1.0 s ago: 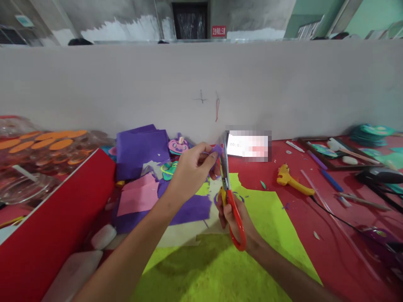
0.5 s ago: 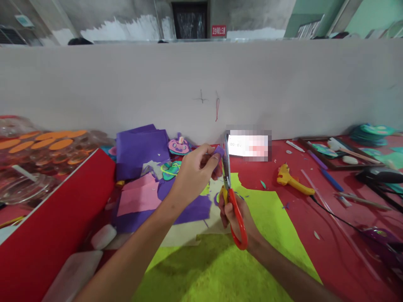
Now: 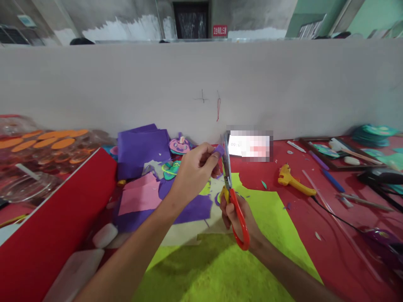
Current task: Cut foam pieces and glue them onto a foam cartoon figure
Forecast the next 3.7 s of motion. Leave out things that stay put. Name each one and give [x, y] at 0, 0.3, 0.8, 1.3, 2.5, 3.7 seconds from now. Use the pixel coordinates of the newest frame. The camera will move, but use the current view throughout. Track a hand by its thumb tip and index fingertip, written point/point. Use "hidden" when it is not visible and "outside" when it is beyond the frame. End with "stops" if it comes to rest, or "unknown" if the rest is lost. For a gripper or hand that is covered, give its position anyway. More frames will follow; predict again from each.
small purple foam piece: [219, 151] [218, 150] [216, 150] [212, 149] [203, 150] [196, 145]
left hand: [219, 155]/[218, 163] [217, 154]/[216, 163] [214, 153]/[214, 161] [212, 151]/[213, 159] [210, 150]/[211, 158] [205, 147]/[199, 148]
right hand: [228, 203]/[224, 209] [228, 203]/[224, 209] [226, 203]/[226, 209] [222, 202]/[226, 208] [218, 204]/[227, 209] [217, 204]/[227, 211]

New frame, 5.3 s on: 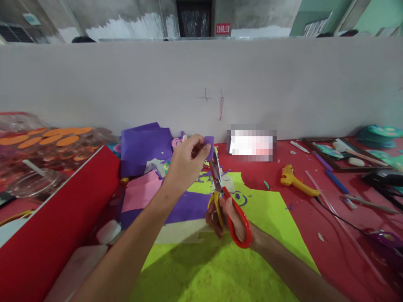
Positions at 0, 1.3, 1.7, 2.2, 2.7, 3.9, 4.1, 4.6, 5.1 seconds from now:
small purple foam piece: [208, 145] [222, 154] [223, 154] [222, 152] [219, 151] [203, 149] [202, 148] [200, 143] [199, 140]
left hand: [210, 146]/[204, 155] [221, 155]/[216, 167] [223, 156]/[215, 168] [219, 155]/[216, 165] [216, 153]/[217, 160] [212, 148]/[211, 153] [211, 148]/[210, 151] [211, 146]/[207, 148] [208, 145]/[205, 148]

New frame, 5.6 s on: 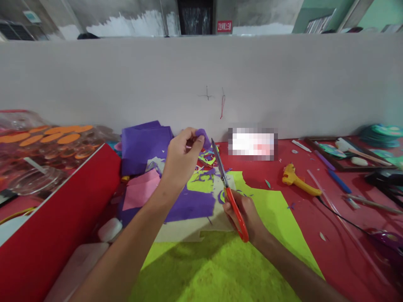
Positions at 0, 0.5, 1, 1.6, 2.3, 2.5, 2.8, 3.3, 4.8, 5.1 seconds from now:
small purple foam piece: [202, 137] [212, 142] [210, 142] [213, 145] [212, 143] [212, 142] [211, 141] [211, 140] [214, 142] [214, 142]
left hand: [203, 139]/[203, 145] [211, 150]/[212, 147] [214, 147]/[212, 149] [216, 149]/[212, 155] [215, 148]/[211, 153] [214, 147]/[211, 151] [213, 147]/[209, 152] [212, 146]/[208, 152] [215, 148]/[207, 158] [215, 149]/[207, 158]
right hand: [218, 201]/[229, 208] [227, 202]/[222, 205] [228, 202]/[222, 205] [230, 200]/[225, 206] [224, 200]/[226, 205] [223, 200]/[226, 206] [222, 199]/[226, 206] stops

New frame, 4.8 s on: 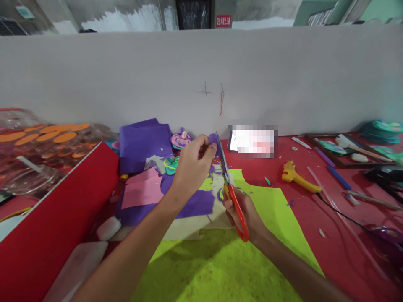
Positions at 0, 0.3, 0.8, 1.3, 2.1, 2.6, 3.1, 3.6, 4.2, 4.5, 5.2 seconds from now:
left hand: [214, 145]/[206, 156] [214, 146]/[206, 156] [215, 147]/[208, 157] [218, 150]/[214, 152] [211, 146]/[208, 154] [213, 147]/[209, 156] [211, 146]/[208, 154] stops
right hand: [220, 197]/[226, 204] [218, 197]/[227, 205] [228, 198]/[224, 202] unknown

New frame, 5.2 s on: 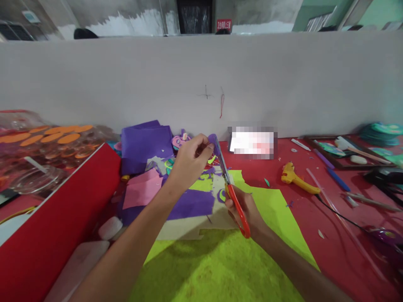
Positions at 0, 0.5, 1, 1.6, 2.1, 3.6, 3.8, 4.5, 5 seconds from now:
small purple foam piece: [213, 141] [214, 142] [213, 143] [215, 144] [206, 139] [214, 139] [216, 139] [225, 148] [225, 150]
left hand: [212, 147]/[207, 155] [215, 147]/[208, 157] [211, 144]/[208, 153] [213, 145]/[204, 156] [209, 143]/[203, 153] [217, 142]/[210, 140] [212, 134]/[211, 141] [225, 153]/[222, 154] [227, 156]/[223, 159]
right hand: [220, 197]/[229, 204] [220, 198]/[228, 204] [218, 198]/[228, 204] [216, 198]/[227, 204] [227, 193]/[225, 201] [229, 195]/[222, 201] [228, 196]/[222, 200] [226, 194]/[228, 197] [227, 188]/[228, 195]

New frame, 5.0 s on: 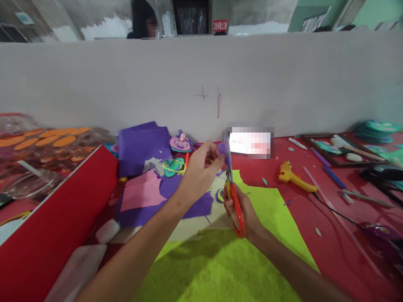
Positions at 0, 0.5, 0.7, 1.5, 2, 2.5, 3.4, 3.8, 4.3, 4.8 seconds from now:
small purple foam piece: [222, 150] [223, 152] [223, 153] [215, 145] [218, 146] [217, 144] [215, 145] [216, 146] [220, 149] [210, 144]
left hand: [224, 157]/[220, 160] [226, 158]/[220, 163] [224, 156]/[219, 163] [213, 147]/[209, 156] [212, 149]/[212, 154] [214, 151]/[213, 157] [215, 148]/[213, 154] [215, 149]/[211, 157] [216, 150]/[211, 158] [209, 146]/[205, 151]
right hand: [225, 189]/[226, 196] [226, 190]/[226, 200] [229, 194]/[225, 197] [221, 202]/[226, 204] [219, 201]/[227, 204] [223, 195]/[226, 202] [222, 199]/[225, 204] [221, 199]/[227, 205] [221, 195]/[226, 203] [228, 202]/[221, 202]

